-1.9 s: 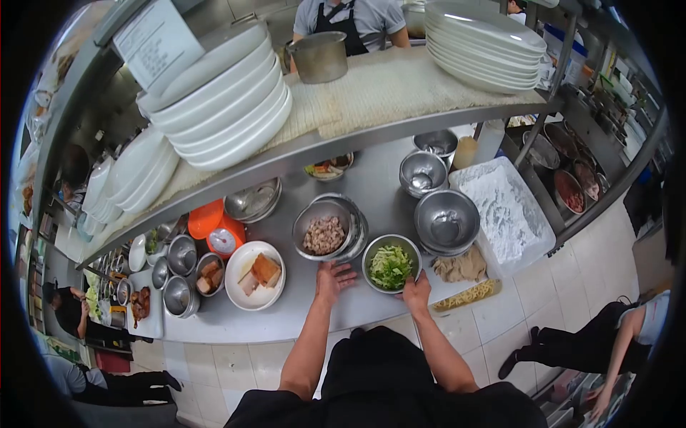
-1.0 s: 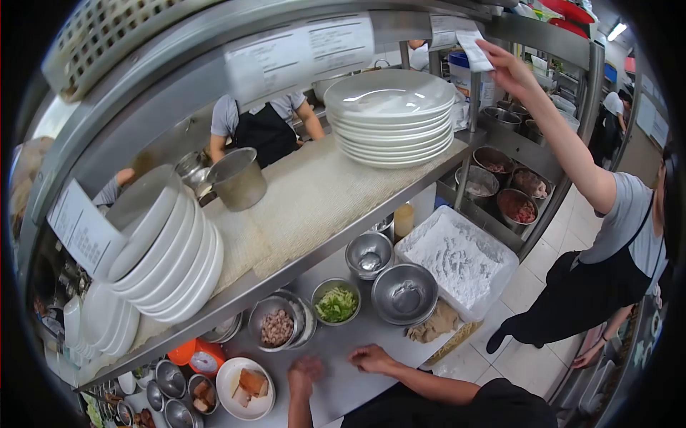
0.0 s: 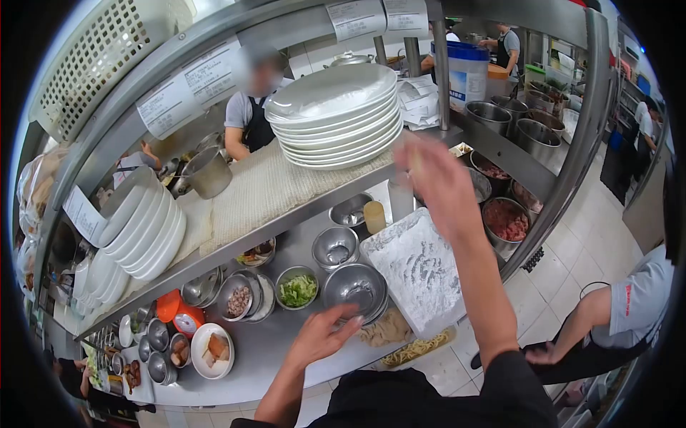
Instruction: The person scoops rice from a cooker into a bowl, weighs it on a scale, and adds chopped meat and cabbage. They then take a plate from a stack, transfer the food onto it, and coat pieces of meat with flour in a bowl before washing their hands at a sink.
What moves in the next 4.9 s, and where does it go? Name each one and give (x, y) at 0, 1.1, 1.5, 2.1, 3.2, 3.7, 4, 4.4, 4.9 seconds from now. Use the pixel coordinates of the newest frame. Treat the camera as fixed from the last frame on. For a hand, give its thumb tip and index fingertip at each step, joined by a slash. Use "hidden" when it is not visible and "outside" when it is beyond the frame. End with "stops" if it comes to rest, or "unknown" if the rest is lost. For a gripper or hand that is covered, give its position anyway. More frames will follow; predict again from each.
left hand: (360, 323)/(358, 312) (357, 366)/(355, 357) (342, 363)/(340, 356) (316, 363)/(314, 357) (328, 366)/(324, 359) (329, 367)/(325, 361) (328, 368)/(325, 362) (322, 368)/(319, 364) (307, 365)/(305, 360)
right hand: (415, 165)/(410, 144) (421, 10)/(444, 16) (286, 87)/(276, 80) (233, 217)/(219, 201) (337, 241)/(333, 231) (347, 243)/(349, 239) (352, 251)/(349, 242) (331, 270)/(329, 261) (245, 169)/(237, 155)

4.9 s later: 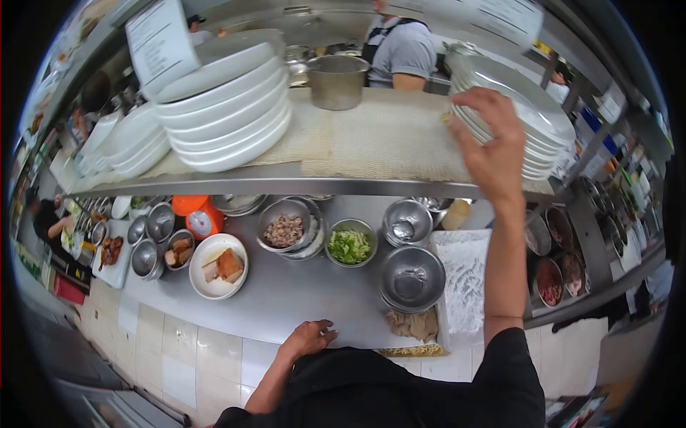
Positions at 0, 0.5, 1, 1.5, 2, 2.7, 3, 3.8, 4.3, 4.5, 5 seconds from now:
round white plate: (220, 64) (220, 64) (218, 65) (326, 86) (298, 309) (282, 312) (289, 292) (296, 251) stops
small squarish white dish: (100, 132) (100, 132) (100, 132) (100, 132) (100, 132) (100, 132) (100, 132) (100, 132) (100, 132) (106, 130) (62, 146)
left hand: (334, 331)/(330, 323) (320, 325)/(316, 318) (310, 332)/(306, 327) (306, 331)/(303, 324) (256, 328)/(264, 317) (257, 332)/(261, 329) (260, 310)/(264, 306) (269, 282)/(269, 278) (82, 164)/(74, 156) (101, 145)/(102, 140) (44, 163)/(41, 157)
right hand: (459, 121)/(463, 101) (280, 82)/(254, 40) (249, 59)/(244, 32) (409, 98)/(408, 74) (341, 329)/(339, 327) (307, 248)/(305, 253) (308, 243)/(307, 246) (307, 246)/(307, 246) (304, 246)/(302, 252) (308, 258)/(307, 260) (355, 258)/(351, 260)

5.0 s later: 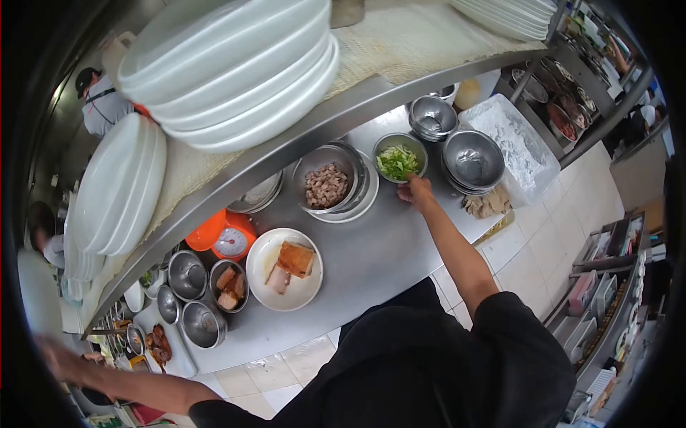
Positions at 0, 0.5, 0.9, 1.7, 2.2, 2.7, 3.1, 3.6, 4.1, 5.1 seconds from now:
steel bowl of chopped green vegetables: (399, 159) (411, 154) (405, 160) (412, 166) stops
small squarish white dish: (39, 294) (423, 252) (409, 186) (406, 192) stops
white oval dish: (105, 182) (105, 182) (105, 182) (106, 183) (71, 209) (210, 405) (307, 248) hidden hidden hidden
white oval dish: hidden hidden hidden (125, 213) (130, 167) (128, 201) (499, 248) (555, 159) (551, 148) (420, 118)
right hand: (407, 172)/(403, 177) (429, 168)/(421, 177) (415, 172)/(409, 177) (291, 239)/(281, 221) (134, 243)/(123, 223) (155, 375)/(136, 352) (542, 281)/(557, 248) (570, 183)/(589, 181) (569, 165)/(582, 169) (451, 108)/(437, 97)

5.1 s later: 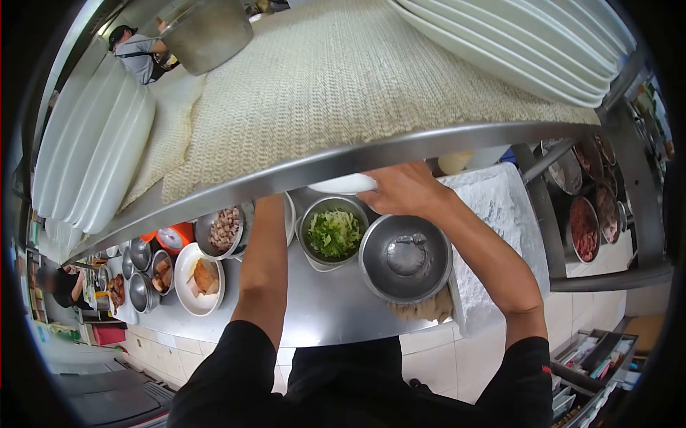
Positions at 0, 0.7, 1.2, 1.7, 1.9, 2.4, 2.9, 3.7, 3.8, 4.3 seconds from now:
white oval dish: (345, 183) hidden hidden (371, 127) stops
left hand: (261, 145)/(269, 140) (232, 156)/(241, 151) (242, 149)/(251, 145) (280, 147)/(289, 147) (278, 155)/(287, 149) (313, 346)/(317, 347) (300, 357)/(305, 355) (374, 353)/(372, 349) (372, 350)/(370, 346) (361, 312)/(358, 309)
right hand: (372, 189)/(354, 167) (320, 188)/(315, 179) (299, 175)/(292, 169) (317, 190)/(310, 185) (322, 222)/(319, 217) (357, 371)/(357, 364) (311, 374)/(316, 365) (443, 335)/(445, 323) (437, 337)/(440, 325) (451, 343)/(458, 332)

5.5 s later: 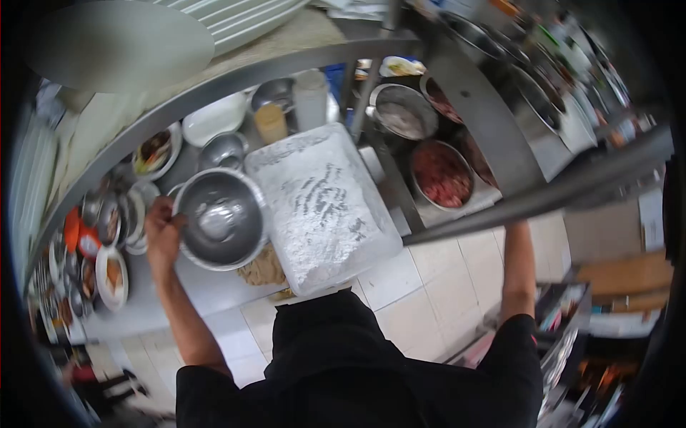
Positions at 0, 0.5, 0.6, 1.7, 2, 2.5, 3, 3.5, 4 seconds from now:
steel mixing bowl: (219, 218) (374, 276) (386, 281) (474, 235) (471, 244) (459, 267) (309, 299) (84, 255) (69, 233)
raw pink meat pieces: hidden hidden hidden (511, 234) (495, 249) (491, 271) (318, 337) (74, 266) (62, 243)
left hand: (186, 216)/(184, 209) (336, 285)/(329, 286) (350, 288)/(342, 288) (469, 244)/(469, 239) (467, 251)/(467, 246) (450, 276)/(451, 268) (289, 341)/(282, 341) (81, 281)/(80, 280) (65, 247)/(66, 246)
right hand: (492, 175)/(496, 173) (487, 166)/(491, 163) (484, 162)/(488, 159) (513, 236)/(512, 215) (503, 250)/(503, 229) (500, 256)/(496, 243) (328, 325)/(297, 294) (61, 251)/(62, 241) (52, 211)/(52, 214)

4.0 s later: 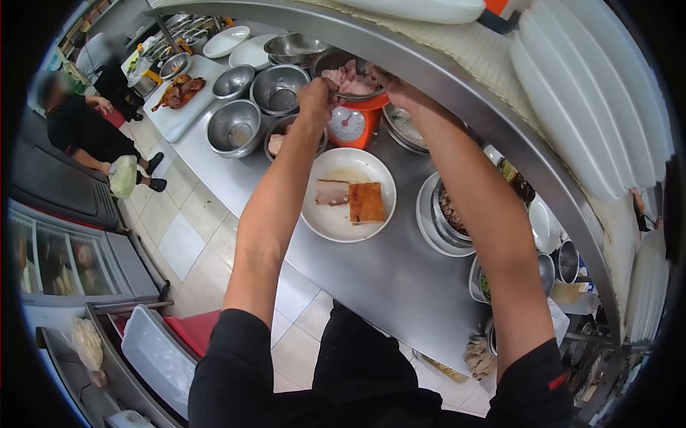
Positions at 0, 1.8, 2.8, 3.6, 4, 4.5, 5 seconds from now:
steel mixing bowl: (349, 77) (371, 116) (520, 370) (532, 383) (533, 386) (530, 383) (509, 397)
raw pink meat pieces: (349, 79) (375, 115) (518, 373) (526, 380) (527, 381) (527, 384) (507, 399)
left hand: (333, 81)/(333, 81) (341, 119)/(343, 112) (510, 368)/(513, 362) (522, 380)/(526, 376) (524, 382)/(527, 379) (524, 378)/(524, 378) (493, 403)/(497, 395)
right hand: (401, 45)/(389, 42) (437, 121)/(429, 115) (497, 380)/(502, 371) (521, 390)/(540, 368) (529, 387)/(540, 371) (542, 379)/(549, 370) (505, 366)/(511, 361)

